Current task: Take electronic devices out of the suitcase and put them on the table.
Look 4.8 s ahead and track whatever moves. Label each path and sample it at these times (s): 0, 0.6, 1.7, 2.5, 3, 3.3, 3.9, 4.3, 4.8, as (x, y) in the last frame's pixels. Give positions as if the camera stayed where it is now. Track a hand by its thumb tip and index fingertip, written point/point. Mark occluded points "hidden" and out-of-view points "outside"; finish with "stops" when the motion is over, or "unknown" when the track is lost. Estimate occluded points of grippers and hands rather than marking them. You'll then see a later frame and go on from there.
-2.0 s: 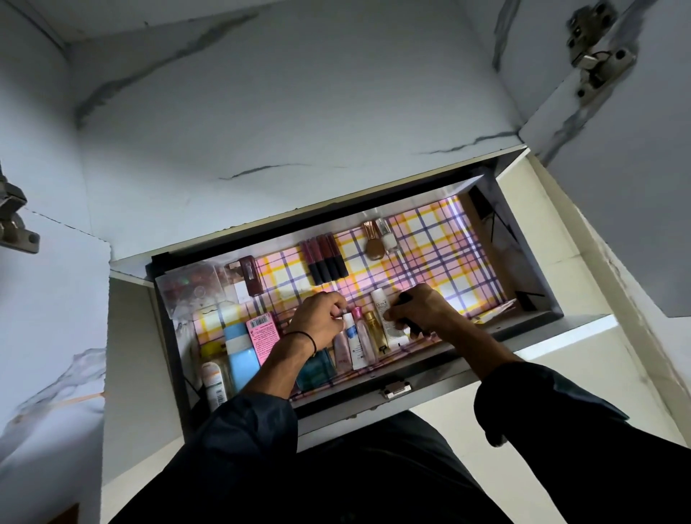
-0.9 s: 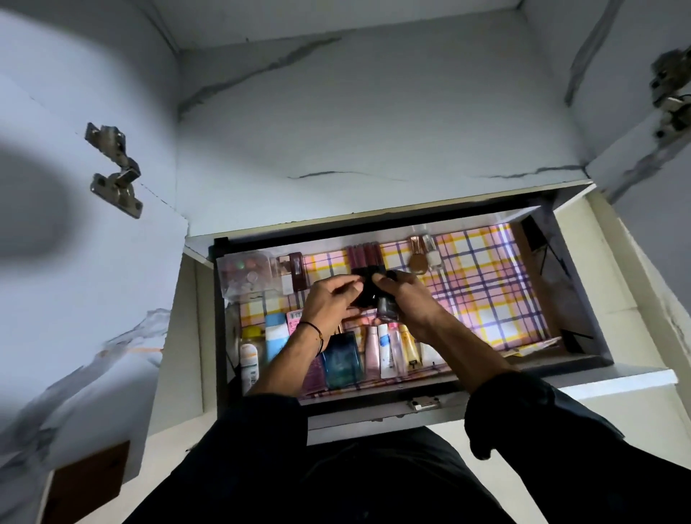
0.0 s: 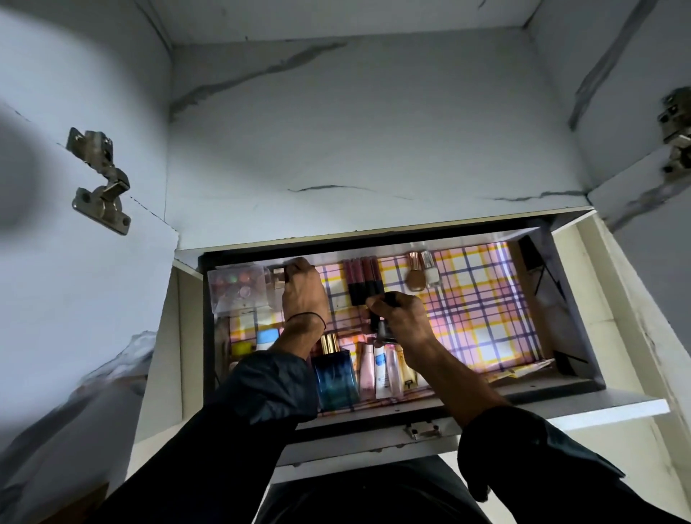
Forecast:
pale nail polish with black cap: (384, 327) (373, 323) (362, 273) (448, 270) (448, 270) (448, 270) (448, 270) (448, 270) hidden
black lipstick tube: (323, 284) (302, 273) (302, 280) (302, 280) (302, 280) (302, 280) (302, 280) (302, 280) hidden
slim black lipstick tube: (380, 300) (361, 299) (316, 293) (318, 278) (320, 281) (310, 281) (311, 283) (311, 283) hidden
left hand: (306, 280)/(294, 262) (310, 279)/(302, 285) (312, 295)/(312, 294) (315, 283)/(306, 278) (304, 292)/(304, 300) (297, 307)/(302, 314) (309, 326)/(315, 324) (252, 458)/(263, 448) outside
right hand: (371, 302)/(368, 304) (354, 288)/(353, 293) (364, 275)/(357, 275) (455, 266)/(451, 275) (328, 286)/(323, 290) (321, 279)/(314, 276) (362, 307)/(349, 300) (288, 440)/(270, 446) outside

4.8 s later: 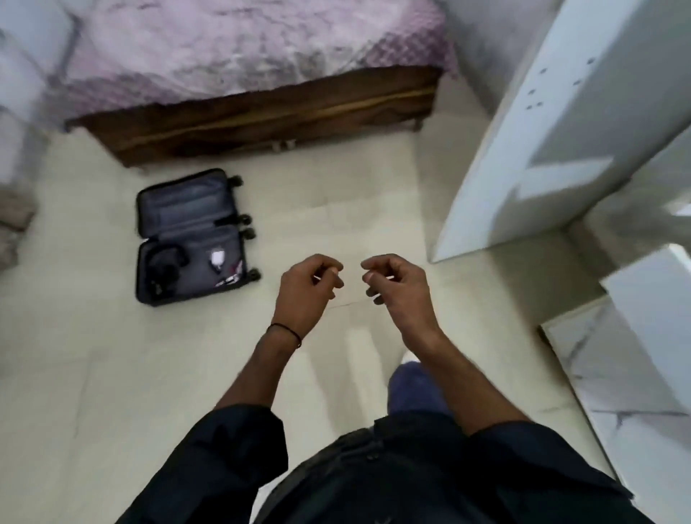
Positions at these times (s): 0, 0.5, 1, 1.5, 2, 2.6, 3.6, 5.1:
red lip gloss with silver cap: hidden (231, 272) (231, 272) (231, 272) (231, 272) (231, 272) (234, 261) (231, 245)
black rectangular cosmetic tube: hidden hidden (202, 264) (202, 264) (202, 264) (211, 269) (206, 280) hidden
left hand: (332, 273)/(342, 274) (135, 247)/(144, 244) (88, 229)/(96, 228) (148, 247)/(152, 246) (199, 275)/(205, 270) (212, 274)/(215, 268) (214, 285)/(212, 282) (224, 278)/(217, 277)
right hand: (371, 278)/(363, 272) (167, 231)/(162, 229) (119, 222)/(117, 223) (171, 246)/(169, 247) (222, 266)/(229, 267) (227, 270)/(230, 267) (228, 264)/(235, 259) (222, 254)/(221, 254)

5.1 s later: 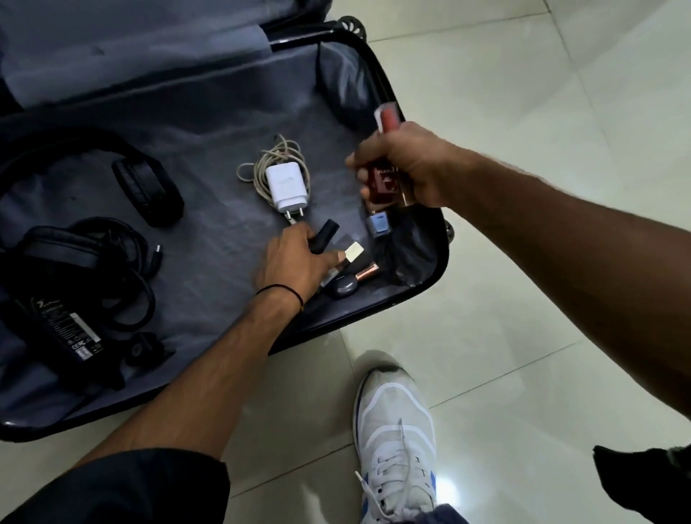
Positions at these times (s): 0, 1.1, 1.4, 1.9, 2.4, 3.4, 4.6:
grey nail polish with rose-gold cap: (351, 282) (351, 282) (351, 282) (351, 282) (330, 287) (208, 258) hidden
light blue nail polish: (378, 221) (329, 208) (311, 204) (321, 247) (301, 242) (248, 230) hidden
dark red nail polish: (384, 182) (372, 216) (347, 208) (371, 245) (350, 247) (296, 251) hidden
red lip gloss with silver cap: (389, 122) (359, 173) (331, 167) (321, 231) (327, 270) (257, 202) hidden
nude lip gloss with gold cap: (341, 264) (265, 247) (259, 247) (265, 255) (255, 266) (168, 279) hidden
pink lip gloss with black cap: (322, 238) (241, 221) (235, 219) (243, 227) (223, 245) (114, 260) hidden
black rectangular cosmetic tube: hidden (263, 285) (251, 283) (257, 291) (249, 298) (173, 324) hidden
left hand: (344, 252)/(316, 250) (264, 219)/(280, 223) (260, 222)/(270, 225) (285, 232)/(275, 237) (264, 234)/(268, 246) (185, 246)/(186, 250) unknown
right hand: (352, 164)/(357, 165) (328, 191)/(335, 201) (306, 191)/(299, 204) (331, 269)/(336, 244) (333, 293)/(339, 267) (219, 242)/(247, 244) unknown

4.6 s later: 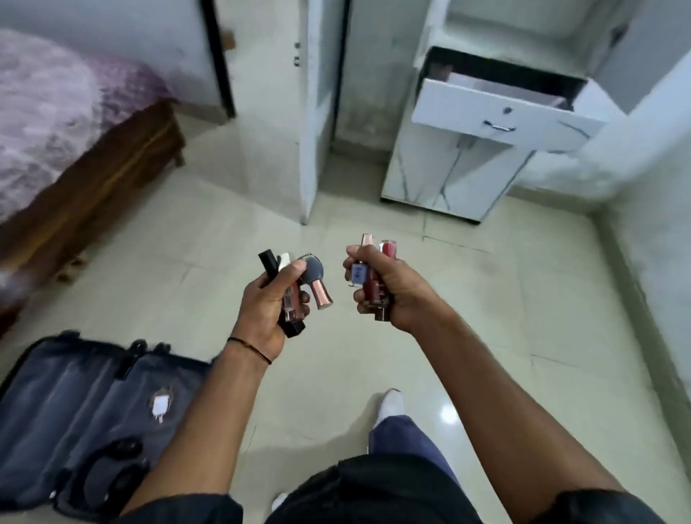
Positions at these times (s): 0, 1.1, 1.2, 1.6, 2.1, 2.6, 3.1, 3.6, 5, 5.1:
grey nail polish with rose-gold cap: (314, 277) (540, 103) (542, 87) (537, 73) (535, 84) (529, 103) (527, 117) stops
light blue nail polish: (360, 269) (561, 121) (559, 105) (556, 80) (545, 86) (542, 96) (539, 106) (537, 115) stops
dark red nail polish: (374, 290) (573, 125) (570, 108) (561, 81) (549, 86) (542, 100) hidden hidden hidden (544, 114)
red lip gloss with silver cap: (388, 265) (584, 115) (580, 99) (573, 76) (560, 83) (550, 93) (535, 101) (550, 106) stops
nude lip gloss with gold cap: (289, 287) (531, 103) (534, 86) (529, 73) (533, 82) (525, 94) (497, 97) (502, 98) stops
pink lip gloss with black cap: (270, 266) (523, 88) (525, 73) (519, 61) (526, 72) (521, 88) (492, 91) (498, 90) stops
black rectangular cosmetic tube: (289, 324) (529, 119) (532, 103) (529, 85) (529, 89) (518, 94) (508, 99) (499, 104) stops
left hand: (305, 267)/(307, 265) (545, 88)/(541, 94) (546, 73)/(543, 79) (538, 61)/(535, 68) (543, 77)/(536, 79) (534, 94)/(527, 92) (505, 96)/(497, 98) (512, 94)/(499, 97) (519, 92)/(503, 102) (520, 90)/(493, 107)
right hand: (347, 252)/(350, 266) (563, 105)/(555, 114) (561, 87)/(553, 100) (556, 67)/(556, 73) (548, 70)/(542, 82) (536, 91)/(538, 95) (531, 99)/(536, 106) (539, 105)/(542, 111) (546, 109)/(546, 113) (543, 108)/(543, 112)

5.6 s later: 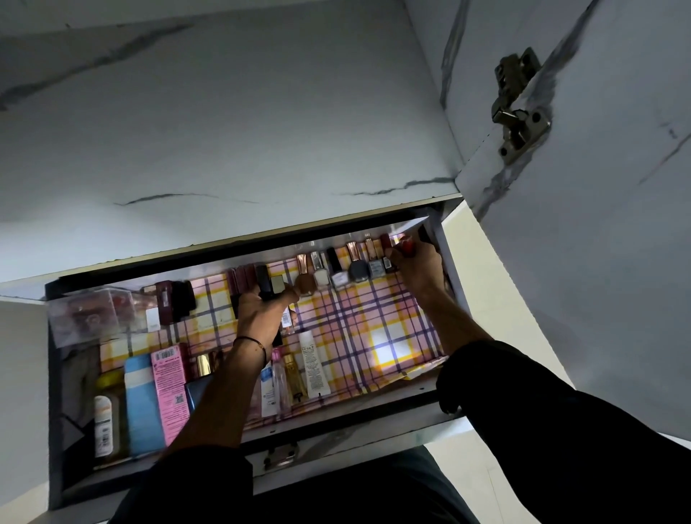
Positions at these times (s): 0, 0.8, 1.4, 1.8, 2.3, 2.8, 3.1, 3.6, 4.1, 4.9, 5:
red lip gloss with silver cap: (407, 246) (411, 259) (402, 253) (295, 292) (278, 285) (276, 286) stops
nude lip gloss with gold cap: (283, 305) (286, 301) (279, 302) (238, 335) (203, 341) (202, 342) (197, 340) (207, 335) (213, 336) (200, 307) (193, 302)
pink lip gloss with black cap: (263, 282) (268, 279) (256, 286) (205, 316) (173, 324) (173, 321) (168, 319) (179, 315) (184, 314) (143, 324) (137, 325)
black rectangular cosmetic tube: (276, 337) (278, 332) (277, 328) (230, 362) (196, 373) (192, 372) (187, 371) (196, 366) (194, 368) (156, 381) (153, 384)
left hand: (305, 283)/(277, 283) (304, 284)/(295, 287) (285, 284)/(291, 284) (228, 319)/(240, 312) (198, 322)/(210, 321) (197, 322)/(207, 321) (193, 319)/(206, 320) (203, 316)/(215, 318) (205, 312)/(210, 318) (151, 330)/(159, 331) (147, 331)/(155, 333)
right hand: (390, 249)/(395, 250) (400, 258)/(401, 259) (386, 251)/(383, 260) (296, 288)/(283, 287) (276, 282)/(267, 278) (268, 278)/(273, 274) (282, 296)/(277, 295) (263, 297)/(273, 298) (216, 339)/(223, 336) (197, 316)/(203, 310) (196, 311)/(199, 308)

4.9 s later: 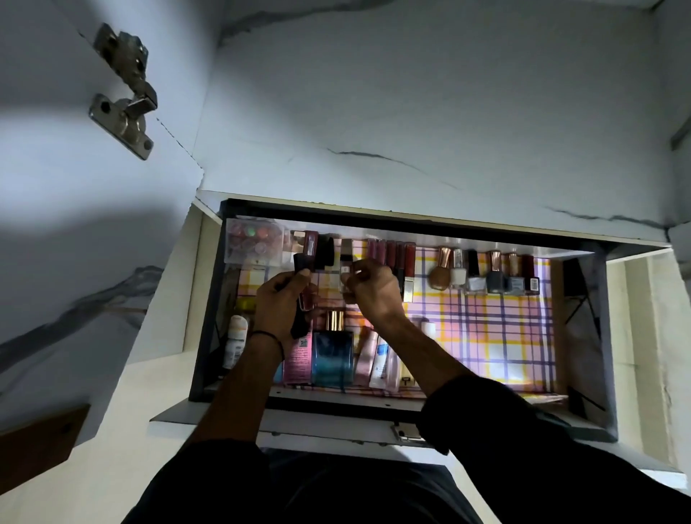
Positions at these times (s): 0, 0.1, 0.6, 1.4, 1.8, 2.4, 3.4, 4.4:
nude lip gloss with gold cap: (347, 267) (339, 260) (321, 268) (302, 284) (297, 289) (296, 286) (318, 269) (307, 258)
pink lip gloss with black cap: (301, 267) (297, 266) (294, 269) (287, 280) (281, 283) (282, 280) (296, 267) (286, 281)
black rectangular cosmetic tube: (300, 322) (297, 324) (298, 326) (285, 339) (277, 342) (279, 337) (284, 325) hidden
left hand: (307, 274)/(312, 277) (304, 274)/(310, 279) (305, 277)/(310, 279) (304, 290)/(306, 286) (298, 293)/(300, 283) (299, 290)/(301, 287) (310, 275)/(313, 281) (297, 288)/(299, 298)
right hand: (344, 275)/(346, 270) (342, 270)/(341, 267) (317, 274)/(327, 275) (321, 264)/(323, 230) (302, 278)/(308, 227) (317, 285)/(317, 250) (315, 299)/(325, 240) (311, 264)/(316, 243)

